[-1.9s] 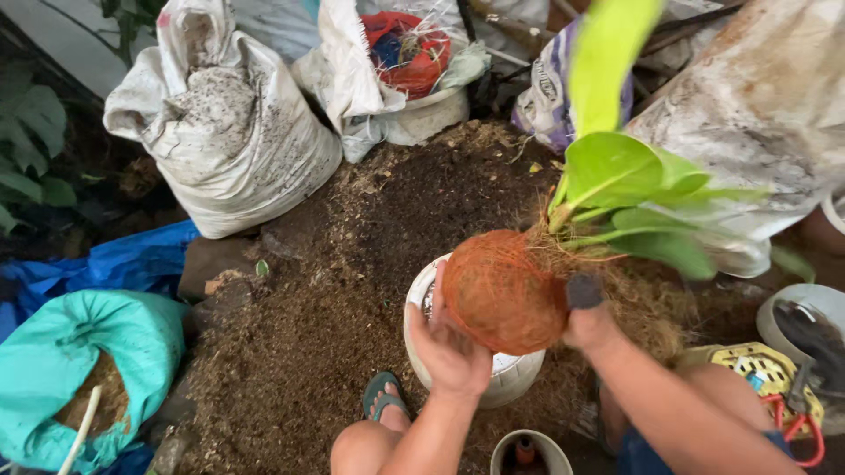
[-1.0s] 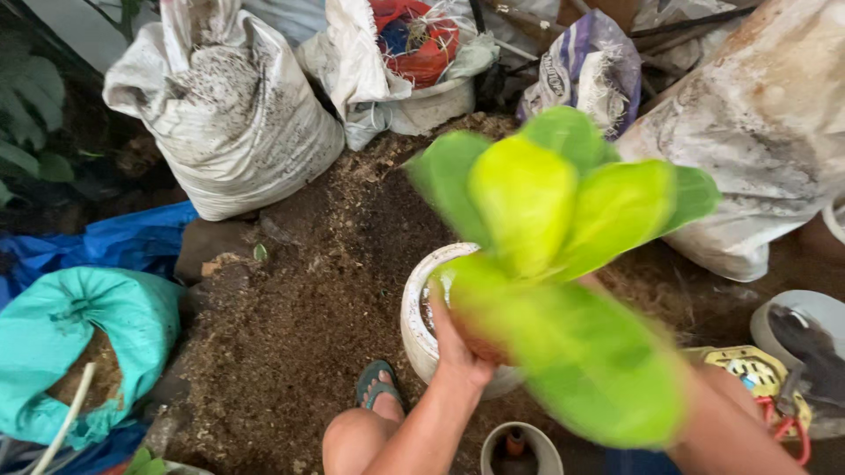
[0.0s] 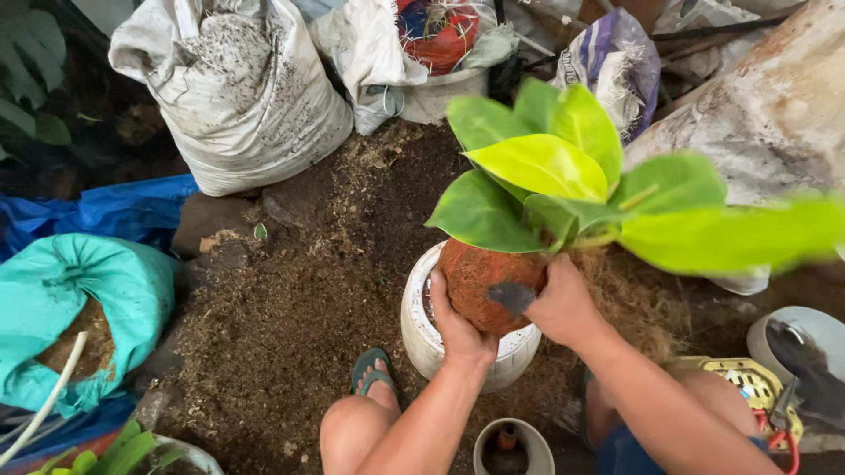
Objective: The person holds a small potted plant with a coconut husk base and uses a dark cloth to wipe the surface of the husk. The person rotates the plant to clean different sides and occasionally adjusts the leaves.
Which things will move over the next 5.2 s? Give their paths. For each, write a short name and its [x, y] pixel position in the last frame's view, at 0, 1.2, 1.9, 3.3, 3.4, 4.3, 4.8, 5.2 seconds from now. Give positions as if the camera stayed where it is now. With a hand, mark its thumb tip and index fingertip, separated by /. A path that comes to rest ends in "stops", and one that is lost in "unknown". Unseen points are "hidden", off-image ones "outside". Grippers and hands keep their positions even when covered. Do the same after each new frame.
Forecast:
green leafy plant with coconut husk ball: [515, 257] [523, 254] [500, 245] [515, 262] [518, 262] [523, 260] [537, 282] [506, 256]
left hand: [433, 274]/[467, 250] [433, 263]/[473, 243] [429, 268]/[460, 248] [437, 274]/[442, 240] [429, 293]/[438, 242] [426, 263]/[467, 244] [469, 284]/[476, 268] [445, 269]/[467, 254]
right hand: [497, 287]/[515, 252] [509, 269]/[513, 228] [543, 256]/[539, 224] [555, 249]/[512, 245] [560, 249]/[513, 244] [571, 250]/[531, 241] [530, 255]/[510, 246] [542, 249]/[524, 235]

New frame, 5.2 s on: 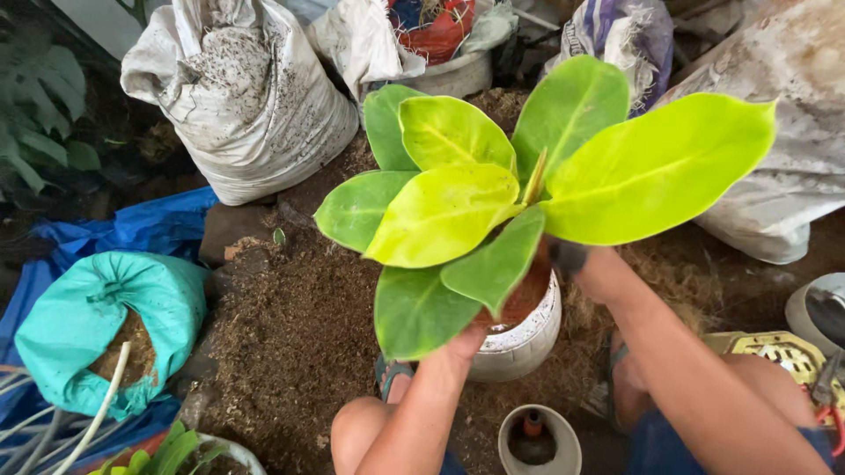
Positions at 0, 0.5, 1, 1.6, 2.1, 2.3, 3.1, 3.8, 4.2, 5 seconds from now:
green leafy plant with coconut husk ball: [508, 244] [510, 232] [525, 235] [488, 235] [458, 224] [473, 214] [465, 220] [472, 221] [487, 222] [482, 238]
left hand: [447, 263]/[470, 244] [441, 260]/[471, 235] [471, 263]/[504, 251] [455, 285]/[467, 266] [418, 272]/[443, 243] [424, 266]/[453, 235] [431, 259]/[460, 241] [430, 263]/[468, 238] [437, 254]/[477, 234] [429, 264]/[465, 243]
right hand: [545, 234]/[527, 220] [515, 252]/[502, 237] [534, 242]/[521, 231] [524, 268]/[520, 253] [530, 256]/[529, 226] [524, 257]/[523, 227] [556, 231]/[533, 204] [514, 261]/[512, 228] [523, 244]/[520, 213] [518, 265]/[513, 239]

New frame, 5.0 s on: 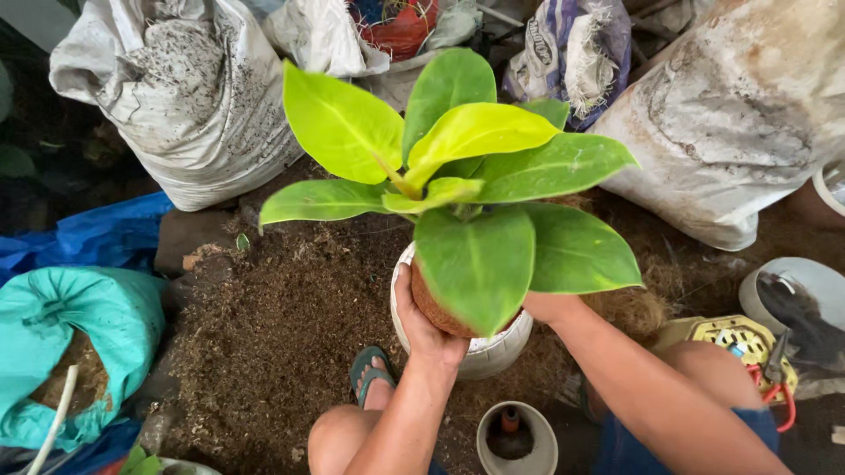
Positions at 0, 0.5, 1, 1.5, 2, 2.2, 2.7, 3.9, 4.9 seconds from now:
green leafy plant with coconut husk ball: [456, 237] [455, 236] [444, 234] [441, 240] [436, 232] [441, 236] [535, 218] [581, 214] [465, 245]
left hand: [403, 267]/[439, 243] [410, 268]/[435, 241] [418, 270]/[449, 247] [387, 277]/[414, 243] [382, 276]/[413, 242] [390, 286]/[415, 247] [470, 310]/[421, 256] [489, 460]/[481, 421] [401, 257]/[440, 239]
right hand: [493, 264]/[487, 238] [495, 252]/[489, 229] [490, 253]/[484, 234] [492, 275]/[494, 240] [496, 260]/[502, 231] [488, 267]/[490, 243] [589, 214]/[531, 205] [623, 199]/[561, 172] [526, 273]/[515, 236]

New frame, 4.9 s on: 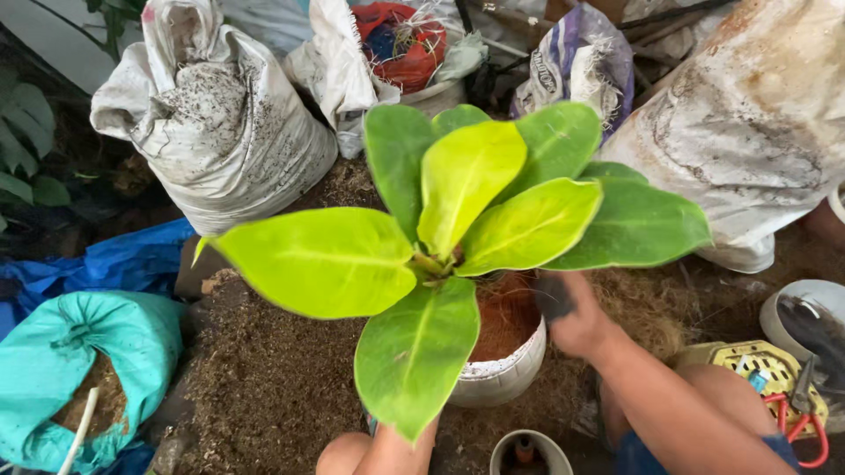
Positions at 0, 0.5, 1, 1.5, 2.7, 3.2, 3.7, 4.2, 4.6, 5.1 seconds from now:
green leafy plant with coconut husk ball: [469, 270] [464, 278] [463, 276] [454, 265] [456, 288] [496, 276] [491, 273] [481, 277] [445, 277] [487, 261]
left hand: [406, 282]/[444, 264] [417, 287]/[454, 270] [421, 288]/[456, 269] [414, 289]/[446, 266] [421, 298]/[449, 279] [414, 286]/[458, 269] [416, 299]/[443, 273] [402, 300]/[433, 272] [380, 300]/[412, 266] [400, 292]/[445, 265]
right hand: [529, 298]/[519, 262] [520, 286]/[509, 260] [500, 301]/[509, 247] [494, 319]/[508, 244] [516, 258]/[502, 240] [510, 289]/[514, 254] [478, 296]/[482, 271] [492, 311]/[489, 278] [511, 275]/[519, 243] [536, 247]/[511, 240]

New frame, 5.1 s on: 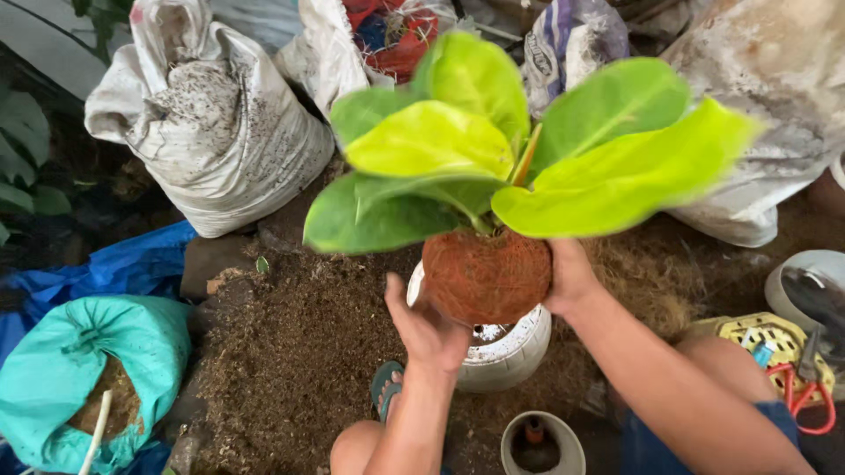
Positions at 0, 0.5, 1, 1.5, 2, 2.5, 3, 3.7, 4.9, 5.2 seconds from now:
green leafy plant with coconut husk ball: [486, 244] [478, 262] [462, 254] [479, 264] [478, 243] [527, 249] [523, 290] [476, 266] [442, 300] [446, 323]
left hand: [402, 280]/[445, 251] [415, 278]/[451, 259] [406, 282]/[434, 254] [412, 281]/[447, 259] [411, 274]/[443, 252] [396, 283]/[448, 256] [419, 295]/[460, 279] [427, 278]/[439, 266] [395, 281]/[448, 265] [399, 290]/[453, 278]
right hand: [534, 227]/[509, 222] [534, 226]/[511, 222] [522, 231]/[497, 223] [514, 238]/[487, 234] [486, 283]/[482, 245] [526, 207]/[510, 188] [518, 257]/[502, 237] [504, 253]/[480, 247] [497, 288]/[478, 234] [507, 340]/[486, 268]

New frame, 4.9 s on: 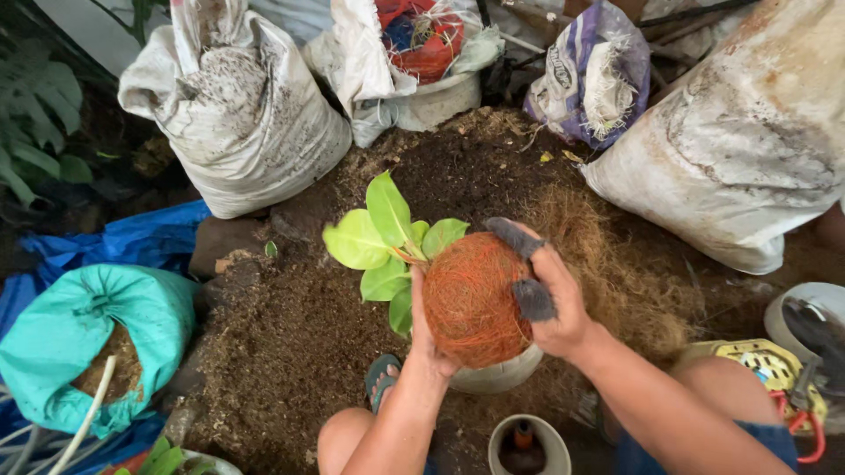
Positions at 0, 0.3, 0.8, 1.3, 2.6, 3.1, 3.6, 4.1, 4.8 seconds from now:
green leafy plant with coconut husk ball: [462, 290] [464, 312] [440, 324] [411, 331] [410, 365] [370, 383] [357, 388] [350, 303] [391, 309]
left hand: [417, 269]/[469, 260] [421, 277]/[473, 272] [392, 298]/[433, 283] [361, 314]/[400, 295] [378, 342]/[412, 314] [337, 380]/[369, 324] [263, 388]/[317, 329] [297, 304]/[333, 270] [350, 303]/[383, 274]
right hand: [518, 281]/[505, 229] [524, 331]/[510, 261] [557, 391]/[549, 364] [576, 344]/[557, 312] [659, 101]/[648, 98] [651, 122]/[638, 111] [510, 241]/[510, 230] outside/[567, 473] [500, 433]/[484, 421]

